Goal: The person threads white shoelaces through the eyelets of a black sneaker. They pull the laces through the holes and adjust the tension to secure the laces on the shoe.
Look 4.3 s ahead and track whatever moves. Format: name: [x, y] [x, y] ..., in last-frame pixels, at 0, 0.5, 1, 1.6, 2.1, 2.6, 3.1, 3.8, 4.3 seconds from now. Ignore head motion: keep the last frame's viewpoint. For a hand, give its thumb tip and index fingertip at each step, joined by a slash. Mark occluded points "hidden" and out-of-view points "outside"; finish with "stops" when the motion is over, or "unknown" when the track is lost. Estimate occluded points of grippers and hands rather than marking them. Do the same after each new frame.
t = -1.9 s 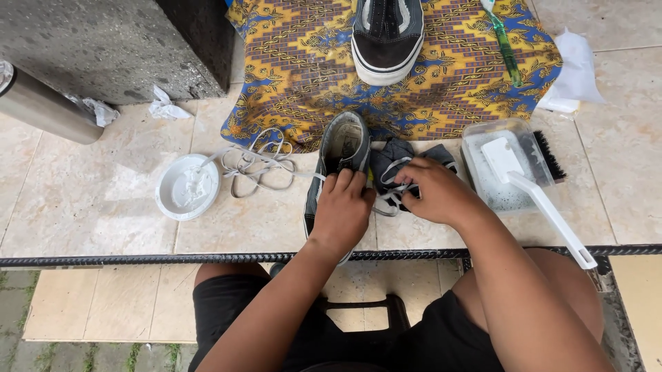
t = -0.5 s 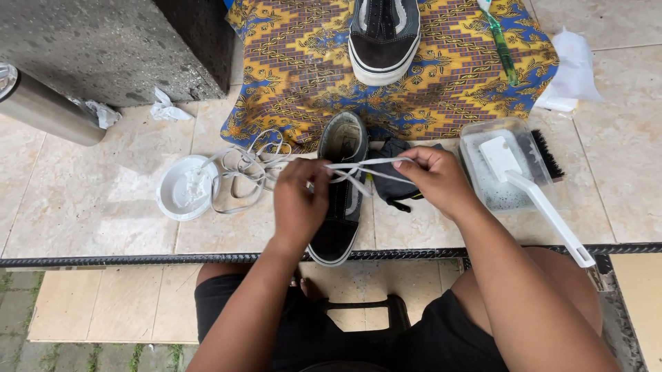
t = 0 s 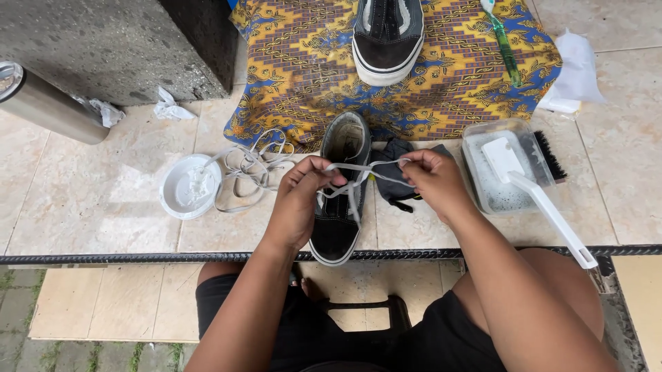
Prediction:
white shoelace: [357, 172] [355, 180] [357, 175] [359, 184] [361, 171] [334, 162] [327, 152] [330, 169] [323, 174]
left hand: [329, 171]/[333, 170] [352, 169]/[357, 162] [355, 156]/[359, 149] [310, 151]/[301, 125] [338, 155]/[340, 154] [267, 134]/[280, 131] [229, 123]/[215, 100] [234, 138]/[249, 137] [387, 200]/[385, 174]
right hand: [402, 167]/[401, 161] [383, 180]/[377, 158] [360, 181]/[363, 183] [378, 173]/[375, 186] [401, 158]/[399, 176] [419, 150]/[414, 144] [431, 154]/[431, 165] [410, 153]/[417, 160] [384, 178]/[388, 177]

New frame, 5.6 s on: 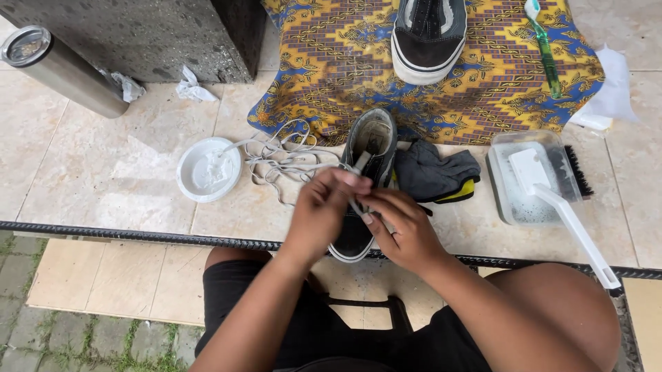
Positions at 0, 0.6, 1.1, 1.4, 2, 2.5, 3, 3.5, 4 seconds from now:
white shoelace: [345, 191] [343, 209] [347, 208] [339, 209] [353, 206] [364, 203] [366, 201] stops
left hand: [352, 178]/[360, 183] [339, 205]/[339, 204] [350, 210]/[351, 203] [347, 213]/[353, 203] [354, 205]/[354, 200] stops
right hand: [367, 212]/[358, 202] [352, 199]/[374, 215] [368, 200]/[376, 215] [368, 203]/[371, 200] [375, 201]/[362, 189] [377, 199]/[374, 198] [379, 198]/[377, 199] [375, 199]/[375, 197] [373, 195]/[373, 193]

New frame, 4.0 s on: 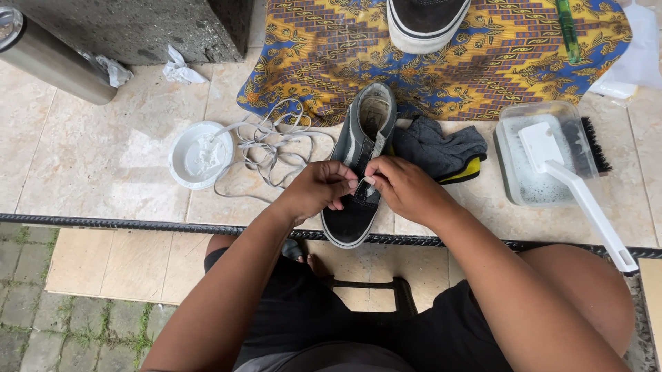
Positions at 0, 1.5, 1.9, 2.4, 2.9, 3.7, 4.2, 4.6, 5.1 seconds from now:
white shoelace: [362, 181] [361, 194] [356, 199] [353, 199] [377, 183] [357, 196] [348, 192] [362, 196] [353, 192]
left hand: [355, 186]/[355, 184] [353, 191]/[355, 183] [352, 194]/[355, 185] [348, 187]/[358, 189] [350, 183]/[354, 184] [337, 197]/[341, 191] [332, 188]/[338, 181] [341, 195]/[343, 193] [329, 186]/[331, 188]
right hand: [371, 179]/[371, 177] [356, 203]/[359, 191] [356, 202]/[357, 190] [356, 202]/[352, 198] [437, 160]/[439, 163] [370, 197]/[370, 195] [365, 199]/[367, 199] [370, 200]/[368, 196] [362, 200]/[364, 200]

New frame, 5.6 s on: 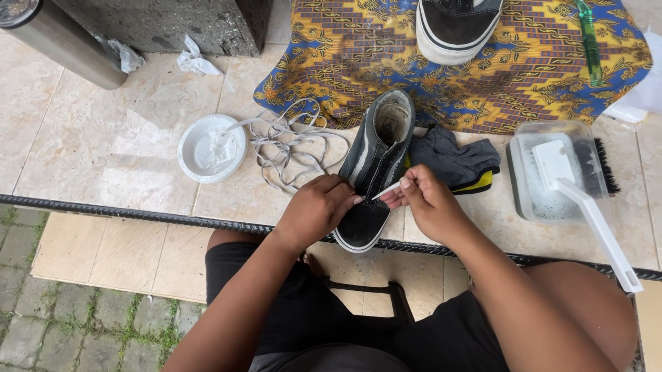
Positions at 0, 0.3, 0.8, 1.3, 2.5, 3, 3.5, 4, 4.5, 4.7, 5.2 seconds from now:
black sneaker with white stripe: [375, 168] [380, 169] [380, 171] [381, 171] [386, 178] [387, 172] [385, 179] [388, 177] stops
white shoelace: [385, 191] [390, 193] [386, 199] [397, 196] [406, 201] [376, 205] [386, 199] [423, 188] [397, 204] [411, 198] [401, 206]
left hand: [357, 197]/[350, 197] [360, 193]/[346, 198] [360, 190]/[351, 194] [350, 188]/[346, 198] [336, 191]/[331, 195] [367, 199]/[363, 212] [349, 178]/[337, 160] [404, 228]/[375, 165] [375, 197]/[373, 196] [376, 200]/[369, 199] [385, 209]/[382, 211]
right hand: [405, 182]/[401, 187] [417, 186]/[418, 189] [411, 197]/[403, 186] [433, 194]/[427, 196] [436, 184]/[433, 193] [375, 209]/[369, 197] [407, 215]/[411, 195] [474, 166]/[480, 165] [412, 206]/[412, 205] [450, 196]/[450, 199] [414, 214]/[414, 204]

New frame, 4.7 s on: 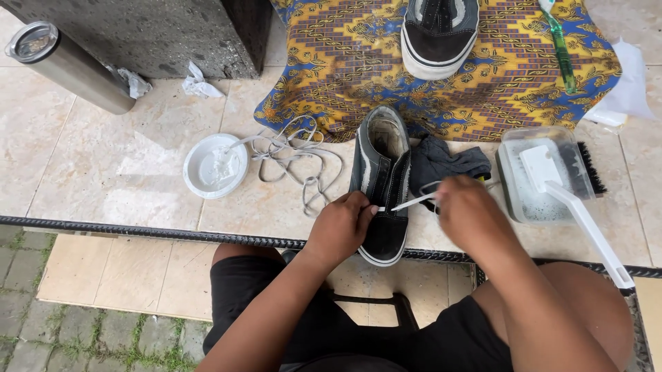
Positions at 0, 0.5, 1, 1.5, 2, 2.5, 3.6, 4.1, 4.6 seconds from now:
black sneaker with white stripe: [384, 184] [384, 184] [408, 179] stops
white shoelace: [405, 205] [396, 211] [398, 203] [372, 183] [333, 210] [433, 242] [448, 202] [411, 222] [417, 233]
left hand: [372, 207]/[366, 207] [380, 215]/[378, 217] [347, 203]/[338, 192] [193, 134]/[201, 125] [295, 200]/[298, 189] [378, 244]/[381, 252] [403, 250]/[420, 241] [373, 219]/[383, 217] [398, 233]/[400, 226]
right hand: [443, 201]/[443, 204] [409, 219]/[408, 210] [451, 192]/[454, 194] [448, 196]/[447, 196] [423, 205]/[418, 165] [509, 230]/[511, 235] [392, 253]/[378, 222] [431, 223]/[426, 231] [398, 242]/[392, 219]

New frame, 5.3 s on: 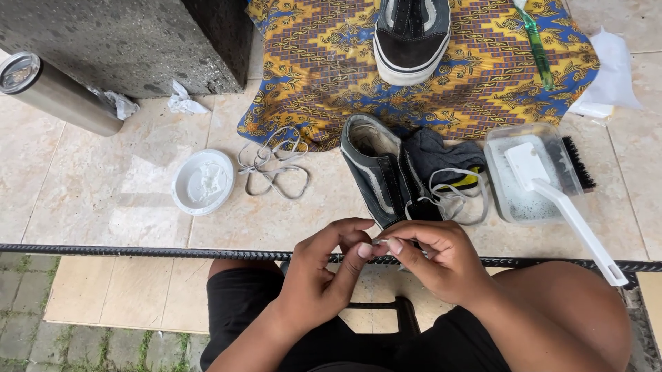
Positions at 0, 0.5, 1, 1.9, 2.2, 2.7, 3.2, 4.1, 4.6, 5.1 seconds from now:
white shoelace: [419, 212] [421, 208] [419, 211] [419, 212] [418, 211] [420, 208] [418, 209] [428, 228] [427, 229] [432, 226]
left hand: [367, 250]/[372, 226] [374, 249]/[371, 247] [357, 243]/[360, 243] [364, 250]/[367, 253] [358, 250]/[356, 255] [367, 253]/[366, 243] [365, 259]/[360, 254] [394, 192]/[403, 206] [395, 195]/[405, 208] [389, 191]/[400, 171]
right hand: [388, 244]/[378, 246] [390, 246]/[379, 260] [370, 255]/[383, 268] [374, 256]/[372, 257] [373, 253]/[371, 249] [376, 253]/[370, 254] [374, 258]/[367, 257] [412, 193]/[408, 196] [414, 200]/[404, 199] [422, 198]/[413, 190]

